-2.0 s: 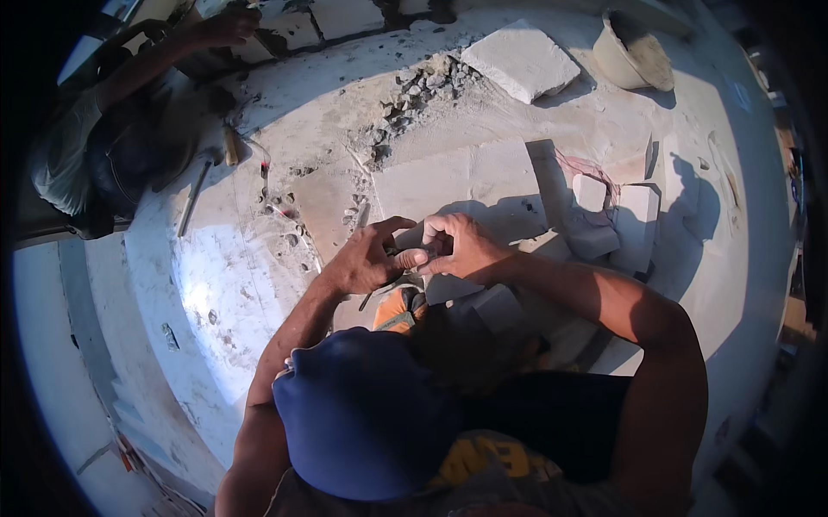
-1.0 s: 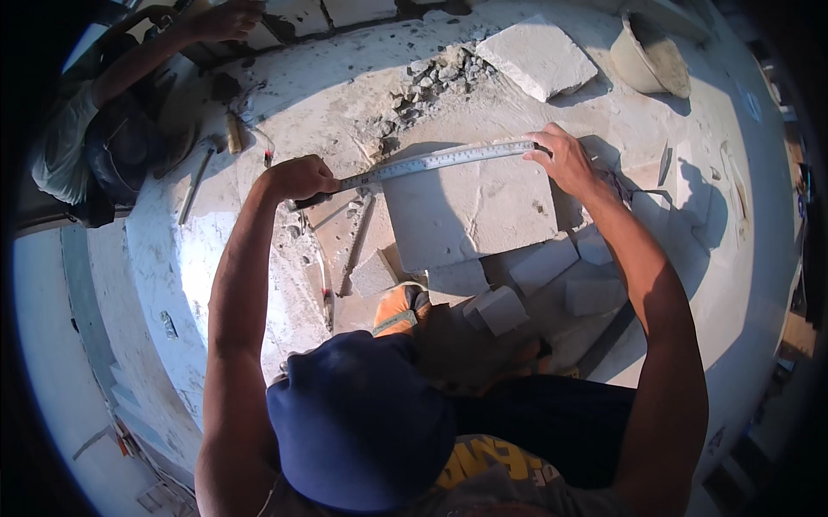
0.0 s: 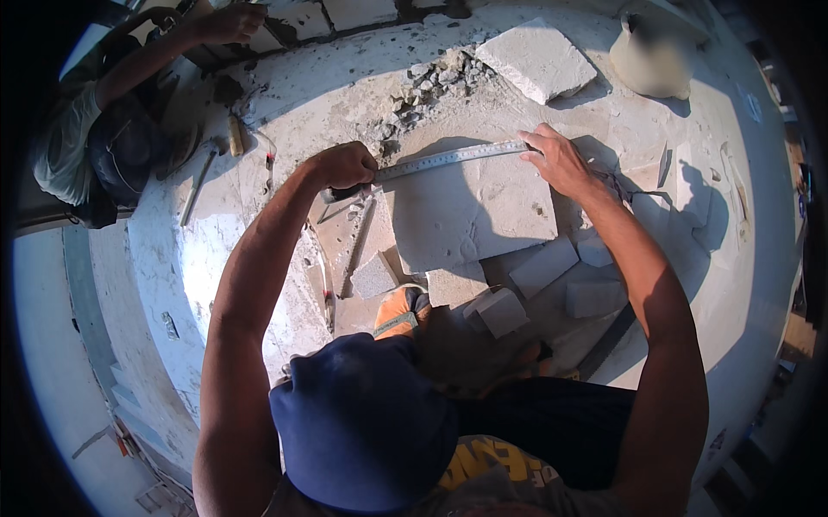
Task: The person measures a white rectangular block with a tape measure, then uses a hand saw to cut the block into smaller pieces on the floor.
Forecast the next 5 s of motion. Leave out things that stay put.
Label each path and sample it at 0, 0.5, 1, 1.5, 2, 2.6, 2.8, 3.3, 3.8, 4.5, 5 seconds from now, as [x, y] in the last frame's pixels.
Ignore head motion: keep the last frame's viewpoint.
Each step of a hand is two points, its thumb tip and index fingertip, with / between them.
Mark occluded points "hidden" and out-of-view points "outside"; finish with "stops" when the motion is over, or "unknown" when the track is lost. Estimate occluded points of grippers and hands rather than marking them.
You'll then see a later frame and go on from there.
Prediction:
yellow and black tape measure: [342, 190] [341, 193] [342, 192] [341, 192] [349, 200] [368, 268] [371, 287] [399, 304] [353, 225] [349, 236] [346, 243]
large white rectangular block: [470, 206] [470, 206] [470, 206] [470, 206] [470, 206] [470, 206] [470, 206] [470, 206] [470, 206] [470, 206] [470, 166]
hand saw with yellow handle: [608, 340] [608, 340] [608, 340] [608, 340] [608, 340] [608, 340] [608, 340] [608, 340] [608, 340] [608, 340] [642, 340]
left hand: [369, 180]/[369, 189] [364, 180]/[366, 187] [366, 180]/[364, 188] [364, 179]/[362, 187] [368, 188]/[367, 194] [382, 247]/[379, 255] [386, 265]/[384, 272] [412, 266]/[408, 260] [364, 221]/[351, 210] [499, 260]/[531, 202] [493, 205]/[525, 146]
right hand: [525, 156]/[521, 136] [523, 147]/[523, 139] [524, 146]/[529, 143] [526, 141]/[523, 139] [533, 152]/[528, 152] [542, 210]/[539, 209] [549, 239]/[541, 233] [471, 293]/[467, 281] [563, 304]/[567, 296] [540, 401]/[553, 409] [556, 414]/[564, 420]

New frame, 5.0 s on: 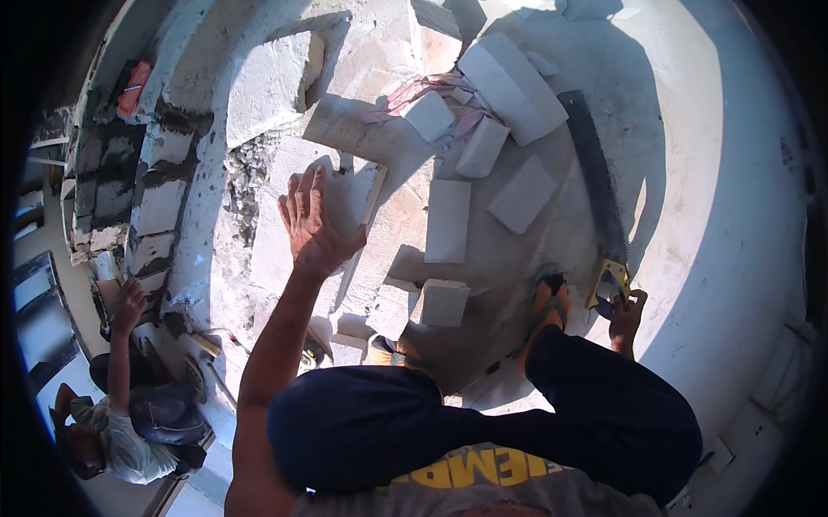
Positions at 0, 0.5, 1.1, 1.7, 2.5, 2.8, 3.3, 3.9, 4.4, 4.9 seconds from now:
large white rectangular block: [314, 222] [322, 217] [345, 240] [337, 239] [345, 238] [350, 237] [349, 245] [343, 241] [346, 236] [348, 231]
hand saw with yellow handle: [600, 200] [600, 204] [380, 97] [383, 187] [428, 241] [449, 238] [457, 243] [434, 236] [414, 212] [414, 203]
left hand: [360, 225]/[320, 166] [282, 169]/[275, 182] [312, 175]/[307, 194] [294, 178]/[294, 210] [309, 179]/[307, 213] [310, 176]/[305, 209] [302, 186]/[304, 216] [311, 189]/[298, 206] [315, 182]/[304, 196] [317, 176]/[311, 190]
right hand: [616, 296]/[628, 293] [578, 308]/[597, 289] [479, 169]/[490, 149] [459, 227]/[440, 188] [530, 260]/[508, 223] [544, 257]/[527, 224] [550, 259]/[535, 236] [516, 257]/[500, 230] [490, 236]/[476, 208] [482, 228]/[468, 203]

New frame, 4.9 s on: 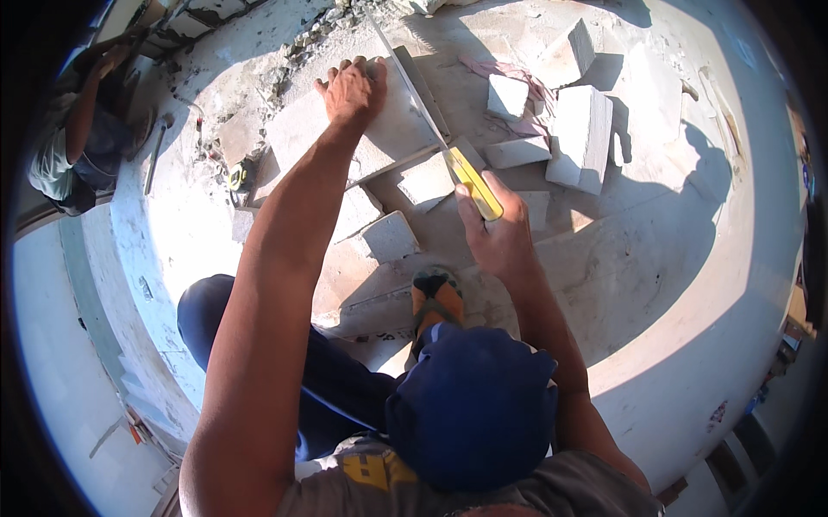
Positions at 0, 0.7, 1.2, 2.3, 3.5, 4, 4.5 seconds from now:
large white rectangular block: [358, 124] [345, 129] [343, 128] [337, 106] stops
hand saw with yellow handle: [435, 129] [455, 196] [457, 193] [413, 136] [403, 110] [398, 95] [400, 93]
left hand: [382, 62]/[366, 70] [365, 65]/[352, 69] [358, 64]/[349, 71] [368, 45]/[354, 41] [359, 37]/[351, 40] [359, 43]/[353, 45] [358, 43]/[352, 47]
right hand: [462, 195]/[469, 172] [499, 291]/[503, 265] [499, 290]/[505, 262] [439, 227]/[452, 193] [430, 181]/[437, 166] [427, 172]/[434, 157] [421, 162]/[430, 144]

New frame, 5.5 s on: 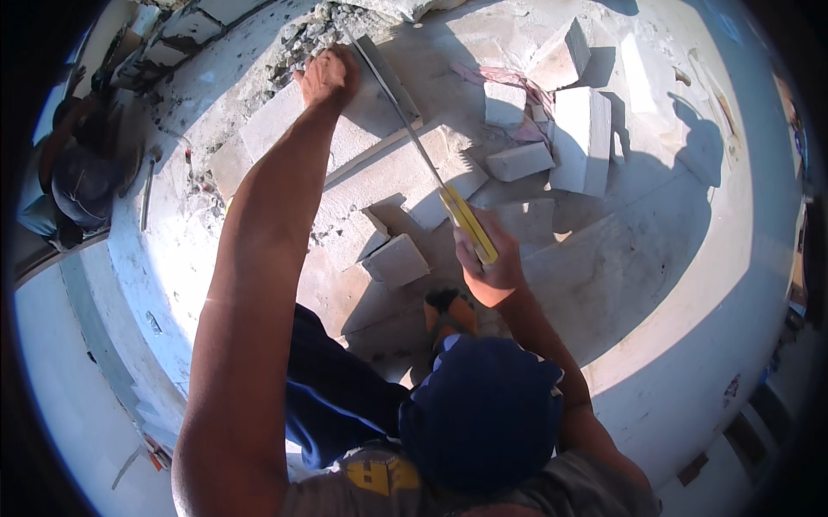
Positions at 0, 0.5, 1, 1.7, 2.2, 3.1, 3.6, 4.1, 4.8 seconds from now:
hand saw with yellow handle: [422, 149] [429, 171] [434, 190] [417, 136] [406, 126] [419, 151] [422, 137] [413, 128] [440, 190]
right hand: [458, 234]/[462, 208] [467, 263]/[473, 233] [479, 286]/[484, 253] [442, 207]/[446, 179] [434, 193]/[439, 170] [453, 222]/[458, 206] [451, 214]/[456, 195] [441, 203]/[446, 179] [490, 291]/[496, 263]

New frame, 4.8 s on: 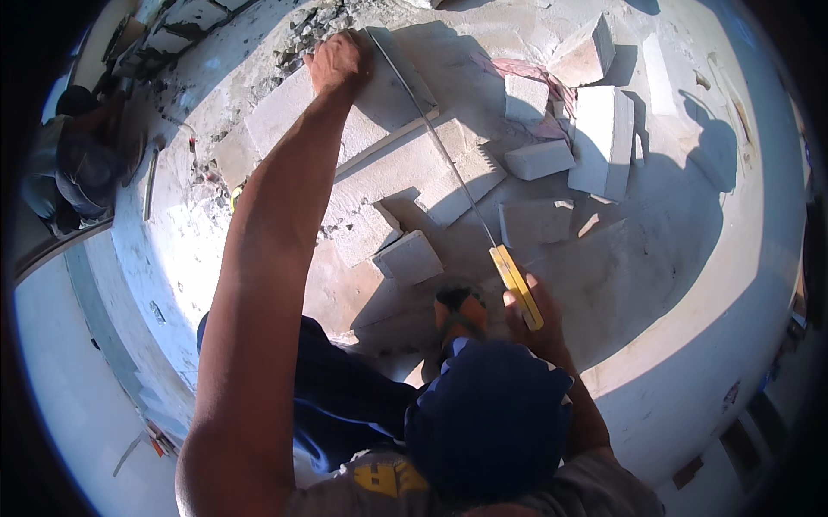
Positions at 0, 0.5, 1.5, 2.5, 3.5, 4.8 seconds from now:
hand saw with yellow handle: [462, 185] [466, 191] [459, 190] [449, 152] [437, 128] [450, 180]
right hand: [509, 292]/[517, 265] [509, 296]/[518, 264] [496, 284]/[504, 262] [487, 244]/[493, 227] [465, 209]/[473, 193] [491, 266]/[496, 246]

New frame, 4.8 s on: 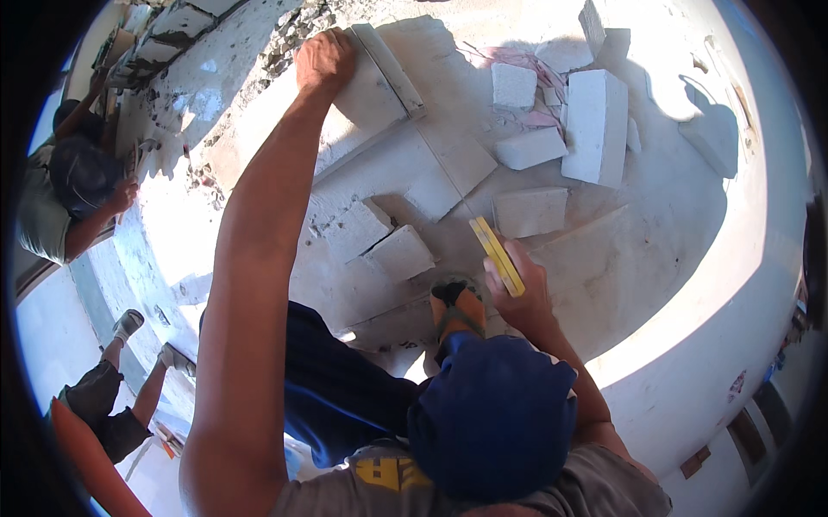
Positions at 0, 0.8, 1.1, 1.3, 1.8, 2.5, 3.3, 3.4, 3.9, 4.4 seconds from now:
hand saw with yellow handle: [445, 173] [454, 185] [431, 120] [444, 179] [444, 160] [439, 141] [424, 124] [452, 170] [453, 179] [422, 122]
right hand: [487, 259]/[492, 239] [497, 280]/[507, 267] [457, 205]/[469, 196] [493, 269]/[502, 256] [481, 251]/[490, 238] [472, 233]/[481, 219] [459, 215]/[469, 202] [477, 255]/[484, 240] [486, 274]/[495, 262] [441, 194]/[457, 167]

